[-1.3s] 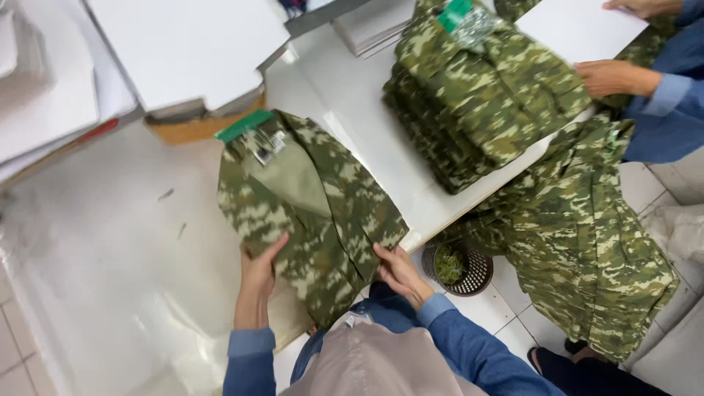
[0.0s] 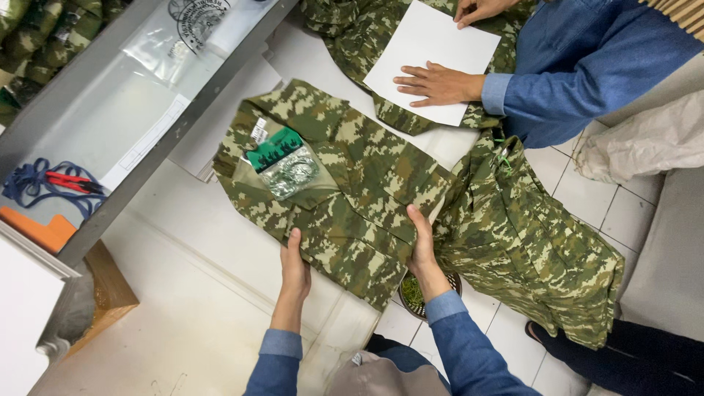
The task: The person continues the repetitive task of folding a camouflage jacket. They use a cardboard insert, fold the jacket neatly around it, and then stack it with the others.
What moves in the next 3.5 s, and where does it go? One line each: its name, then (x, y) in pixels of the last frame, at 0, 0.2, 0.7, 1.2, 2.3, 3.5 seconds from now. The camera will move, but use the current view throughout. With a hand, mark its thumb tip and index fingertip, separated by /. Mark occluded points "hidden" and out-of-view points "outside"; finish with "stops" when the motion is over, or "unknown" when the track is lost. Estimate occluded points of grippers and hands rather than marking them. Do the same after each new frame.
folded camouflage jacket: (336, 192) (320, 157) (311, 147) stops
unfolded camouflage jacket: (528, 244) (528, 244) (524, 238) (498, 261) outside outside
left hand: (295, 224)/(293, 222) (283, 200)/(286, 200) (301, 291)/(294, 280) outside outside outside
right hand: (408, 199)/(418, 206) (396, 180)/(395, 178) (468, 230)/(467, 233) (385, 333)/(391, 320) outside outside

